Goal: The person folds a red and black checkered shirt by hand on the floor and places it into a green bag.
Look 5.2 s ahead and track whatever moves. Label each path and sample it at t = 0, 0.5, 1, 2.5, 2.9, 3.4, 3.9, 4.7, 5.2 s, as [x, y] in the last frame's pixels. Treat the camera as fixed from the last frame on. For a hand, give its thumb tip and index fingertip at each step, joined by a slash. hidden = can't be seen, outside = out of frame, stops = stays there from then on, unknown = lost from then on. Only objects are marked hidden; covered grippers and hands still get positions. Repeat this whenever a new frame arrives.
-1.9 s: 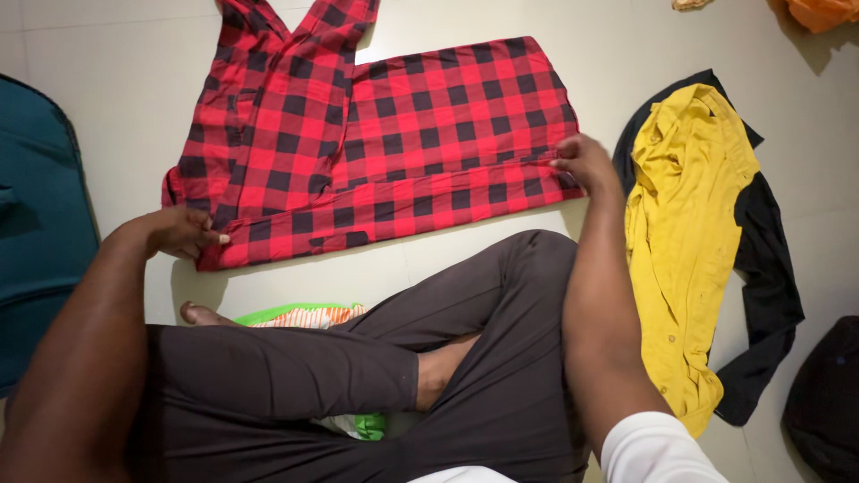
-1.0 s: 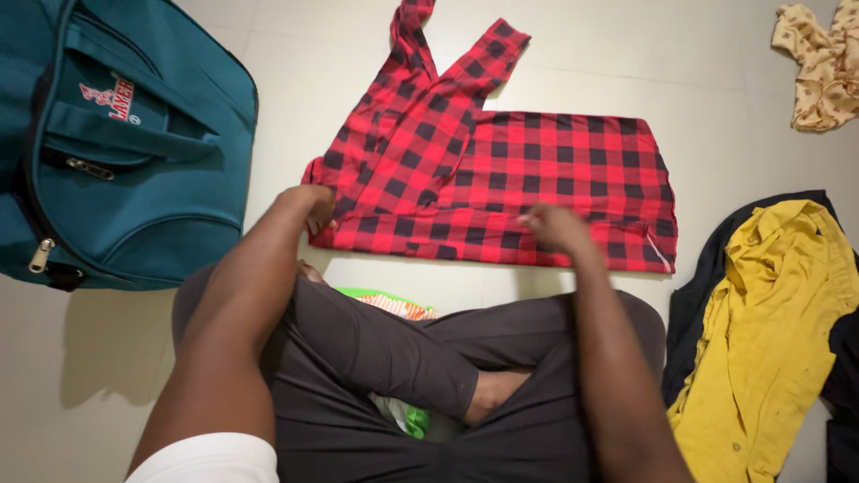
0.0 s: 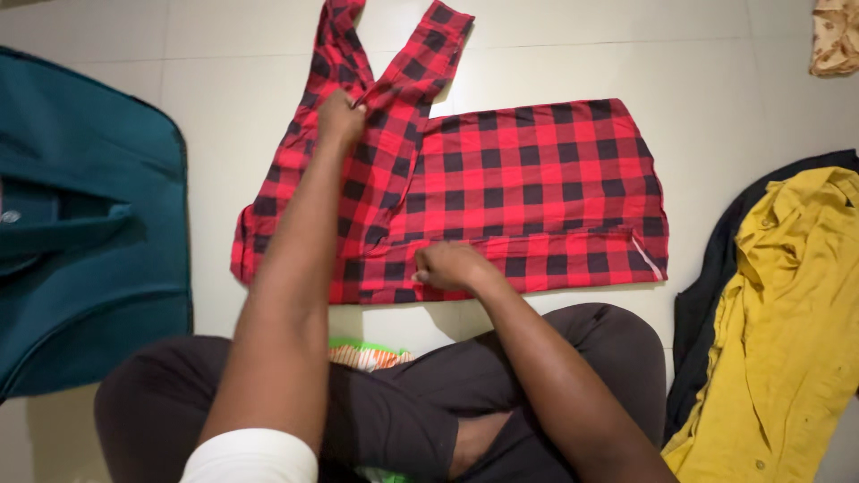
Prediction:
red and black checkered shirt: [450, 199] [447, 197] [422, 206] [426, 196] [421, 198] [439, 189] stops
left hand: [361, 108]/[349, 108] [376, 261]/[390, 248] [316, 181]/[311, 173] [357, 213]/[349, 190] [361, 217]/[356, 199] [352, 221]/[334, 203] [318, 255]/[302, 245] [284, 222]/[279, 216] [426, 242]/[412, 198]
right hand: [415, 278]/[429, 271] [404, 244]/[382, 219] [479, 196]/[491, 187] [581, 246]/[588, 229] [587, 244]/[591, 236] [601, 235]/[607, 215] [609, 232]/[615, 207] [519, 232]/[526, 220] [474, 235]/[479, 193]

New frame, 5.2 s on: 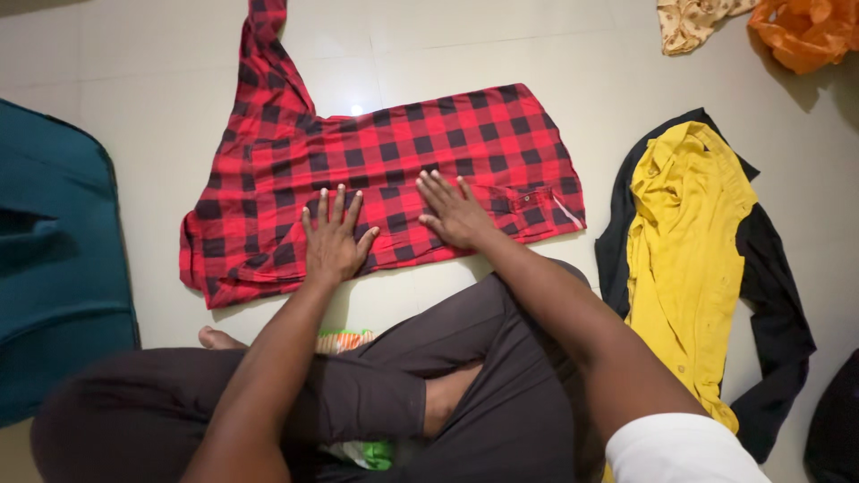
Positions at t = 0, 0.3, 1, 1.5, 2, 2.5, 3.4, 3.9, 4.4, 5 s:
red and black checkered shirt: [383, 185] [380, 187] [386, 183] [373, 186] [374, 182] [381, 186] [387, 194] [385, 206] [391, 198] [396, 192]
left hand: [378, 229]/[359, 191] [379, 226]/[357, 187] [314, 228]/[288, 196] [303, 226]/[258, 207] [298, 224]/[254, 203] [303, 237]/[258, 209] [339, 264]/[327, 208] [254, 182]/[223, 164] [252, 143]/[215, 141] [223, 121]/[213, 117]
right hand: [421, 217]/[420, 179] [510, 179]/[518, 146] [439, 228]/[442, 182] [446, 213]/[459, 173] [441, 212]/[455, 169] [448, 223]/[460, 171] [382, 243]/[377, 203] [514, 150]/[517, 146] [509, 113]/[508, 80] [528, 107]/[524, 104]

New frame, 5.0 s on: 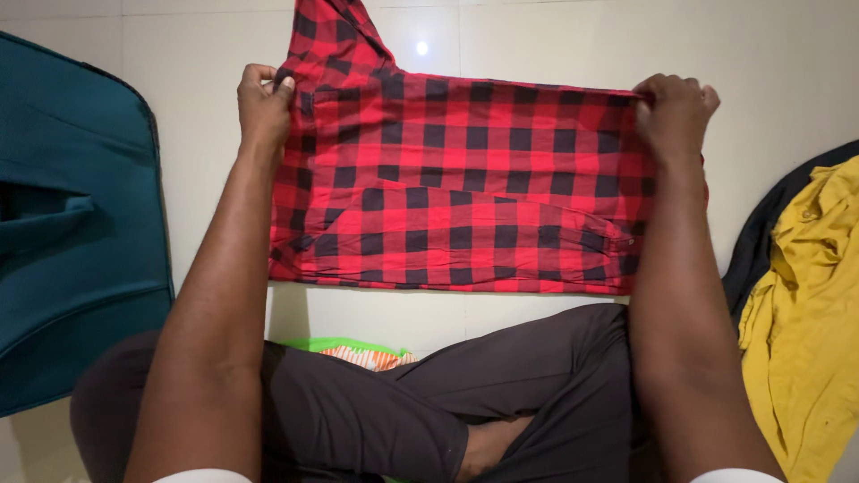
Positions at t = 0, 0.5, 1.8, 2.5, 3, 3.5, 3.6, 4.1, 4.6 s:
red and black checkered shirt: [463, 181] [453, 187] [474, 224] [474, 225] [454, 218] [442, 214] [454, 213] [476, 218] [474, 210]
left hand: [292, 82]/[283, 77] [288, 93]/[280, 90] [246, 147]/[254, 153] [298, 181]/[284, 150] [301, 206]/[299, 179] [307, 196]/[301, 176] [303, 194]/[303, 168] [279, 181]/[273, 137] [276, 163]/[261, 132]
right hand: [642, 103]/[638, 98] [659, 138]/[651, 134] [662, 210]/[684, 198] [660, 219]/[682, 182] [681, 211]/[693, 197] [678, 181]/[694, 165] [644, 184]/[674, 160] [631, 184]/[669, 159] [465, 235]/[481, 193]

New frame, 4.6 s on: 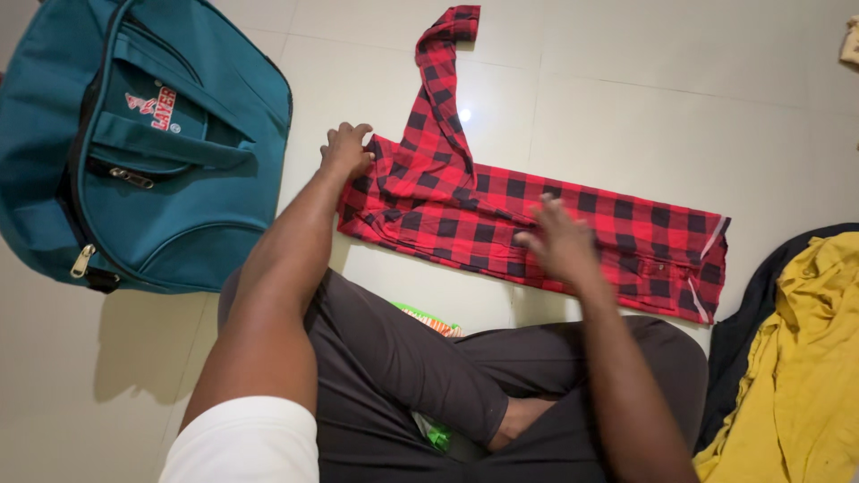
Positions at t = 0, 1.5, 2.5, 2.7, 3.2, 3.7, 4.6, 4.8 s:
left hand: [370, 155]/[364, 129] [390, 163]/[387, 150] [412, 178]/[397, 150] [413, 178]/[394, 143] [415, 171]/[388, 145] [461, 98]/[442, 98] [429, 260]/[435, 230] [445, 239]/[452, 210]
right hand: [524, 235]/[542, 203] [514, 250]/[518, 213] [516, 213]/[536, 186] [529, 210]/[556, 185] [507, 241]/[521, 203] [495, 239]/[501, 203] [544, 192]/[548, 195] [501, 217]/[536, 195]

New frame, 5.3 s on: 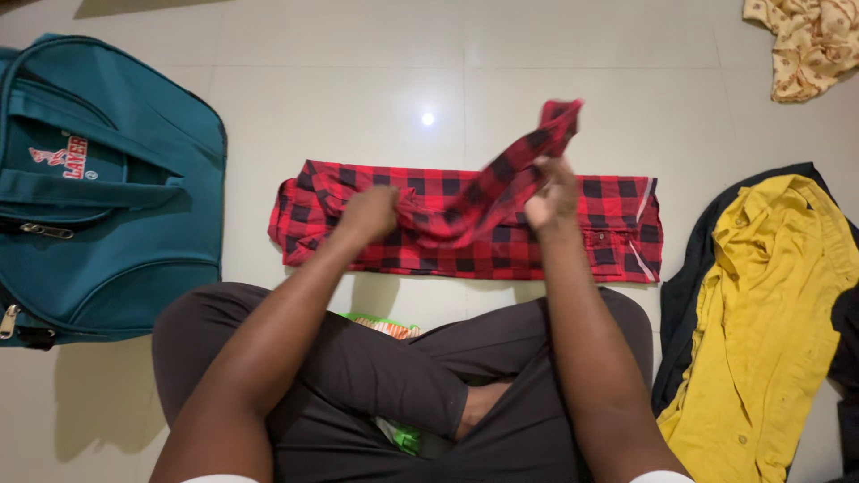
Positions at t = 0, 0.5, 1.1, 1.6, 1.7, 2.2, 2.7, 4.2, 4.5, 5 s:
left hand: [389, 209]/[390, 200] [368, 159]/[377, 149] [338, 177]/[353, 170] [376, 175]/[378, 159] [391, 183]/[391, 168] [385, 218]/[393, 209] [392, 249]/[392, 244] [341, 195]/[341, 184] [390, 207]/[377, 177] [390, 205]/[357, 178]
right hand: [542, 161]/[544, 148] [662, 132]/[687, 124] [522, 216]/[540, 195] [600, 188]/[606, 180] [593, 190]/[598, 183] [618, 181]/[619, 173] [596, 210]/[601, 199] [404, 222]/[406, 203] [408, 227]/[411, 193] [468, 202]/[478, 170]

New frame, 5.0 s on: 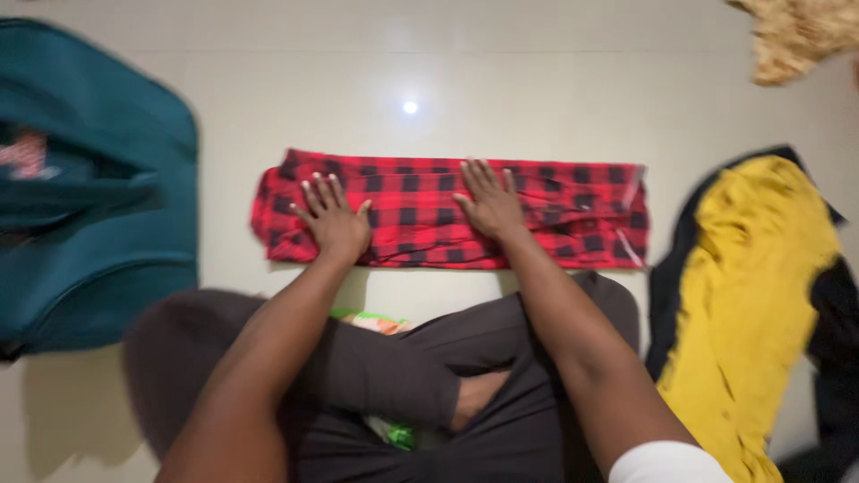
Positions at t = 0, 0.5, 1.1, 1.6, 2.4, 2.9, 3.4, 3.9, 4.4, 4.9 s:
red and black checkered shirt: [450, 212] [446, 213] [448, 206] [451, 203] [463, 201] [468, 197] [465, 198] [443, 197] [440, 198] [436, 199]
left hand: [374, 201]/[338, 173] [427, 209]/[400, 170] [427, 202]/[402, 165] [427, 199]/[401, 163] [353, 164]/[321, 137] [412, 200]/[392, 164] [397, 185]/[373, 155] [422, 205]/[405, 169] [413, 205]/[399, 169] [506, 211]/[490, 165]
right hand: [455, 196]/[465, 163] [536, 197]/[542, 165] [560, 184]/[565, 156] [554, 194]/[562, 163] [549, 193]/[552, 161] [552, 192]/[557, 160] [552, 187]/[566, 163] [645, 180]/[644, 183] [603, 200]/[619, 206] [611, 200]/[610, 195]

